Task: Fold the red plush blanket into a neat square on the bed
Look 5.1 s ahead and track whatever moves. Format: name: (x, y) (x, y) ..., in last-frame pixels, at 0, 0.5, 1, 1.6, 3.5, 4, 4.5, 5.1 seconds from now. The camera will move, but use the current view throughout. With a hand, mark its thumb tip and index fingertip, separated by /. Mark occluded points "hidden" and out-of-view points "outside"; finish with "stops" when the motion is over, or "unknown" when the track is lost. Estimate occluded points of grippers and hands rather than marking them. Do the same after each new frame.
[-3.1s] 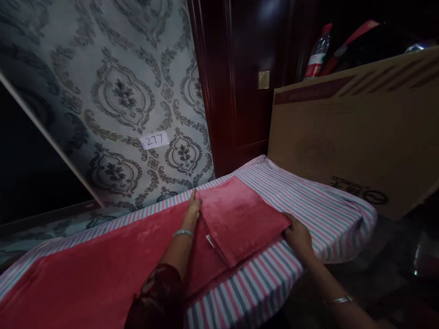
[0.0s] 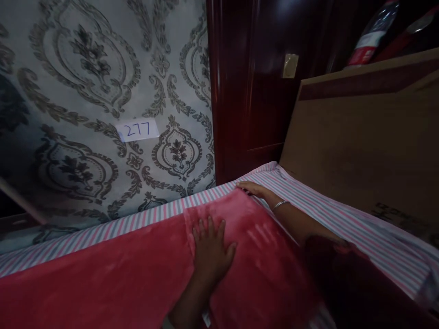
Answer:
red plush blanket: (171, 279) (174, 272) (169, 281) (156, 284) (167, 315) outside (179, 324) outside
right hand: (235, 186)/(235, 190) (233, 194)/(241, 194) (241, 201)/(244, 197) (275, 239)/(275, 217) unknown

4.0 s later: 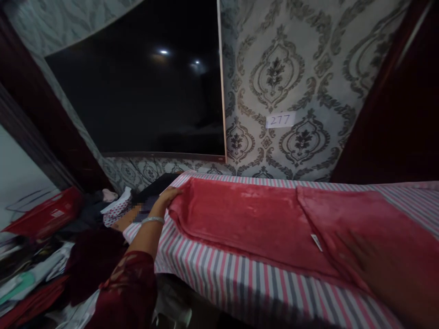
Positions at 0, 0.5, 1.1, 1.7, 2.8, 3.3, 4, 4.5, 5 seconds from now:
red plush blanket: (288, 228) (302, 226) (314, 225) (301, 224) (310, 228) (306, 226) stops
left hand: (184, 190)/(185, 192) (254, 220)/(259, 217) (251, 241)/(258, 227) (246, 243)/(255, 235) (270, 250)/(279, 237) (276, 255)/(286, 242) (249, 189)/(245, 181) unknown

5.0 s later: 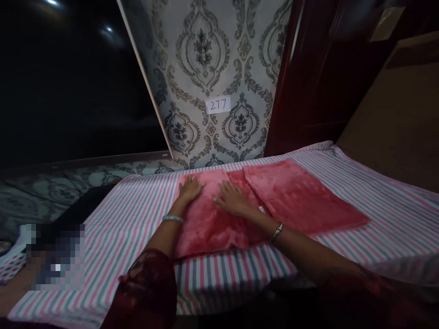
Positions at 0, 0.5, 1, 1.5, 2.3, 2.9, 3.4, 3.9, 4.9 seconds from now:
left hand: (203, 185)/(198, 177) (205, 211)/(201, 197) (206, 212)/(201, 197) (207, 214)/(201, 198) (220, 171)/(217, 169) (221, 170)/(220, 172) (244, 165)/(242, 172) (247, 161)/(243, 163) (259, 165)/(254, 157)
right hand: (213, 199)/(218, 185) (223, 217)/(223, 200) (236, 227)/(234, 206) (238, 231)/(235, 209) (238, 238)/(230, 223) (240, 242)/(229, 229) (281, 233)/(279, 211) (290, 227)/(278, 215) (286, 208)/(283, 192)

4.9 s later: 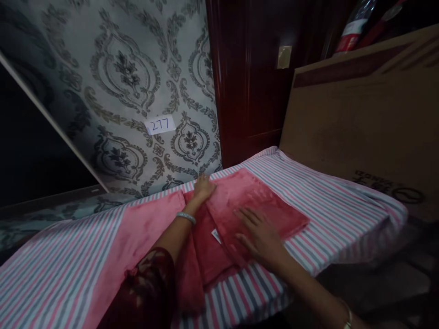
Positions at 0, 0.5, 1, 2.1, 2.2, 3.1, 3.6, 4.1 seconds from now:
left hand: (215, 184)/(210, 176) (221, 193)/(218, 187) (170, 206)/(171, 200) (180, 196)/(181, 196) (181, 196)/(182, 197) (188, 199)/(184, 191) (216, 205)/(211, 196) (141, 223)/(140, 223)
right hand: (235, 234)/(232, 215) (229, 246)/(223, 225) (227, 248)/(220, 236) (201, 285)/(187, 271) (202, 286)/(187, 272) (184, 313)/(175, 277) (223, 275)/(217, 250) (244, 261)/(235, 244)

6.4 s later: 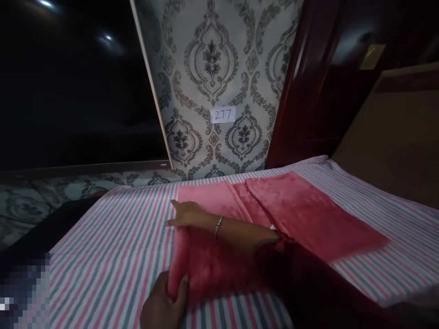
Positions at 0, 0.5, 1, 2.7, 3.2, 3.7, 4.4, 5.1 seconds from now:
red plush blanket: (254, 221) (262, 223) (309, 205) (252, 219) (251, 216) (234, 233) (236, 232) (240, 237)
left hand: (183, 274)/(177, 284) (209, 258)/(198, 252) (302, 222)/(297, 212) (194, 207)/(194, 208) (229, 230)/(217, 216) (180, 251)/(172, 240) (188, 299)/(176, 272) (190, 282)/(183, 264)
right hand: (170, 224)/(173, 206) (193, 193)/(187, 176) (313, 168)/(309, 165) (304, 276)/(288, 242) (301, 197)/(299, 199) (303, 246)/(298, 249) (299, 243)/(298, 245) (304, 248)/(297, 248)

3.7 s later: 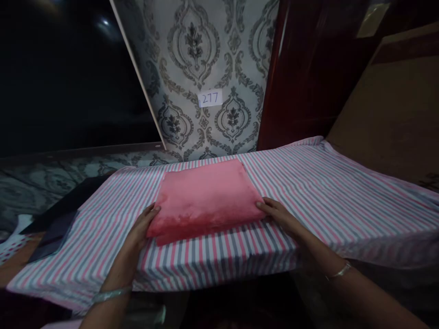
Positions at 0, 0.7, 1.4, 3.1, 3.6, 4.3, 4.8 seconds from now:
red plush blanket: (206, 197) (208, 197) (208, 200) (203, 201) (200, 207) (191, 206) (196, 202)
left hand: (163, 207)/(159, 202) (164, 234)/(159, 220) (164, 223)/(165, 216) (168, 208)/(165, 201) (174, 195)/(169, 186) (233, 173)/(237, 174) (233, 170)/(236, 170)
right hand: (256, 206)/(256, 210) (257, 205)/(259, 208) (255, 206)/(256, 209) (247, 192)/(243, 186) (250, 206)/(245, 203) (242, 178)/(242, 178) (239, 177)/(239, 177)

